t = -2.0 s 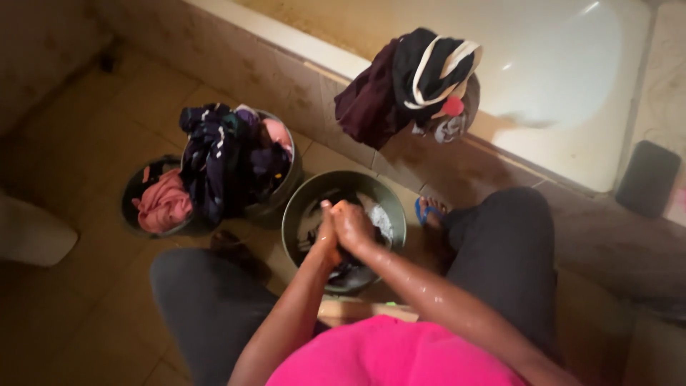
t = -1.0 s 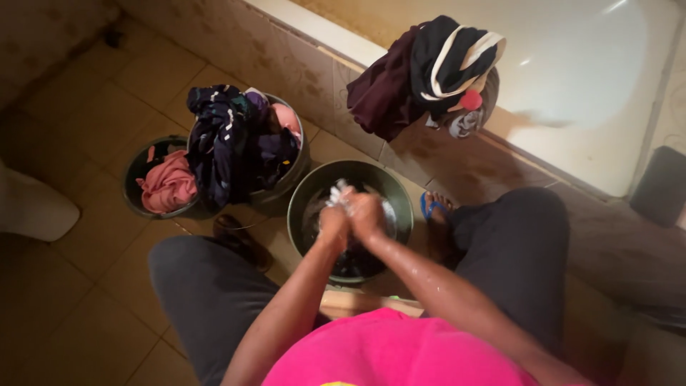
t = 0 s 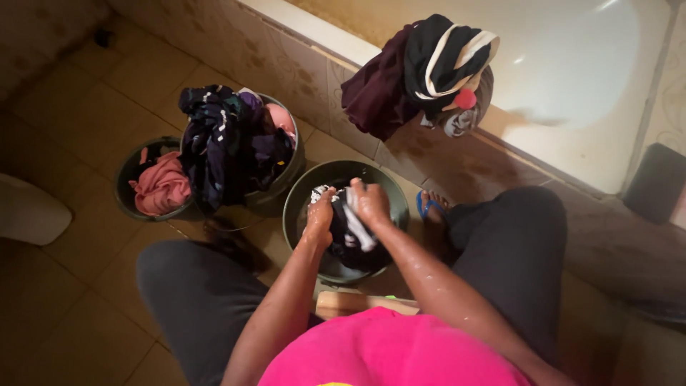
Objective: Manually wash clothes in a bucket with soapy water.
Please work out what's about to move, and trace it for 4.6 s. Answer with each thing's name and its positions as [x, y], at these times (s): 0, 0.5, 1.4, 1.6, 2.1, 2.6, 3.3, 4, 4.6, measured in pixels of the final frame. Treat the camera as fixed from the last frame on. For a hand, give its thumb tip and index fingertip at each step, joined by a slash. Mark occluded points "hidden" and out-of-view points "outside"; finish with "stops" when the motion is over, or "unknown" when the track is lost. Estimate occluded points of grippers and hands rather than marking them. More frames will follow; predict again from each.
black garment with white striped trim: [349, 227] [365, 210] [368, 240] [360, 234] [352, 214] [349, 226] [355, 238] [354, 226] [348, 233]
left hand: [329, 188]/[338, 193] [312, 187]/[323, 192] [338, 212]/[344, 211] [338, 200]/[341, 211] [346, 193]/[360, 198] [333, 196]/[354, 202] [340, 198]/[350, 212] [324, 179]/[341, 185] [334, 193]/[343, 199]
right hand: [355, 178]/[362, 195] [397, 156]/[403, 163] [350, 220]/[352, 217] [348, 209]/[351, 201] [333, 220]/[341, 219] [337, 209]/[351, 194] [347, 204]/[353, 196] [347, 192]/[351, 190] [318, 216]/[327, 210]

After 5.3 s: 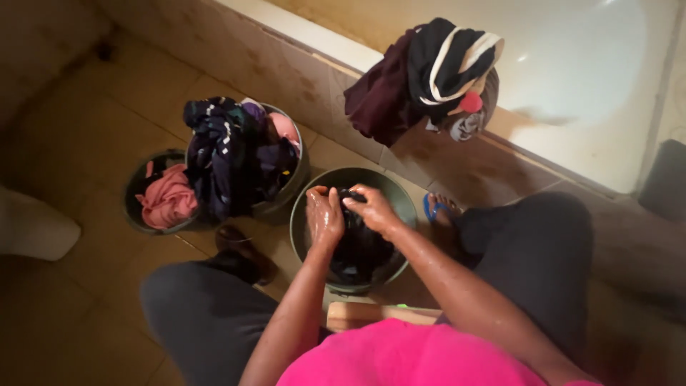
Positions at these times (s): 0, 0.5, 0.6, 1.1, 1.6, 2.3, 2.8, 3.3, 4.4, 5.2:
black garment with white striped trim: [358, 238] [355, 235] [355, 234] [364, 235] [365, 238] [361, 229] [349, 230] [351, 229] [361, 206] [375, 173]
left hand: [330, 189]/[324, 192] [349, 216]/[349, 212] [343, 204]/[346, 208] [316, 203]/[338, 211] [345, 209]/[359, 214] [343, 201]/[350, 203] [336, 196]/[344, 201] [323, 186]/[330, 198] [320, 173]/[321, 192] [330, 203]/[334, 187]
right hand: [344, 200]/[345, 196] [327, 227]/[334, 226] [351, 201]/[356, 207] [324, 217]/[333, 215] [352, 200]/[352, 210] [345, 198]/[355, 202] [330, 219]/[349, 202] [354, 187]/[350, 196] [384, 157]/[370, 151] [456, 104]/[444, 70]

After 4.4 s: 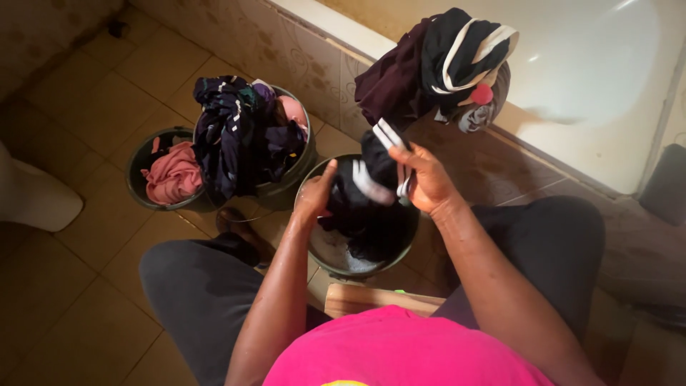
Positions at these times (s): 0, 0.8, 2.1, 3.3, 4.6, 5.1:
black garment with white striped trim: [370, 198] [388, 165] [347, 229] [351, 224] [346, 243] [352, 245]
left hand: [331, 164]/[329, 184] [339, 194]/[344, 179] [340, 234]/[334, 222] [350, 209]/[339, 212] [332, 193]/[345, 204] [339, 201]/[356, 216]
right hand: [398, 150]/[384, 143] [477, 98]/[467, 64] [360, 229]/[354, 212] [355, 197]/[350, 214] [328, 211]/[333, 212] [340, 214]/[346, 204]

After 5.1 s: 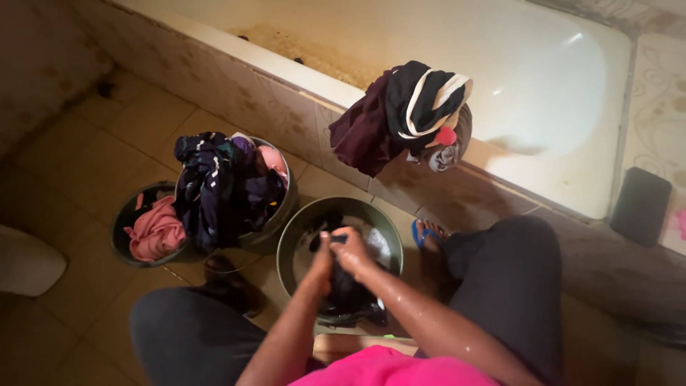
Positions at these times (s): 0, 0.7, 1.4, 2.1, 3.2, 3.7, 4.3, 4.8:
black garment with white striped trim: [343, 274] [351, 273] [345, 260] [351, 266] [334, 257] [344, 268] [345, 251] [345, 252]
left hand: [328, 231]/[346, 245] [328, 220]/[343, 229] [329, 226]/[339, 230] [337, 229]/[351, 237] [329, 217]/[342, 218] [329, 220]/[336, 228] [320, 207]/[331, 208] [324, 210]/[333, 213]
right hand: [329, 244]/[334, 234] [339, 222]/[348, 214] [348, 226]/[344, 232] [348, 221]/[346, 232] [310, 262]/[325, 236] [335, 220]/[345, 235] [357, 206]/[346, 214] [356, 207]/[348, 218]

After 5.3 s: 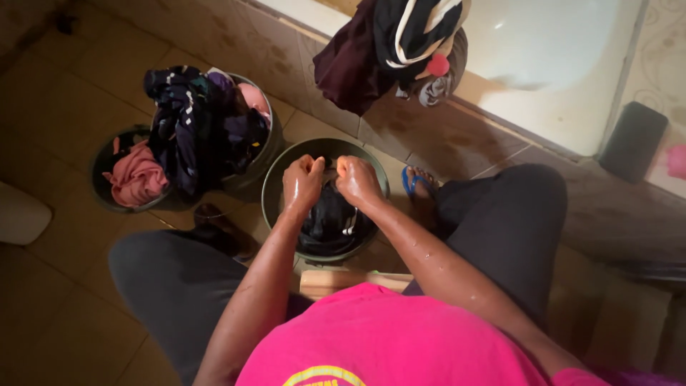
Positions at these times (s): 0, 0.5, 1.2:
left hand: [322, 161]/[315, 173] [336, 175]/[339, 172] [640, 188]/[639, 185]
right hand: [342, 178]/[347, 175] [343, 182]/[334, 151] [610, 185]/[615, 172]

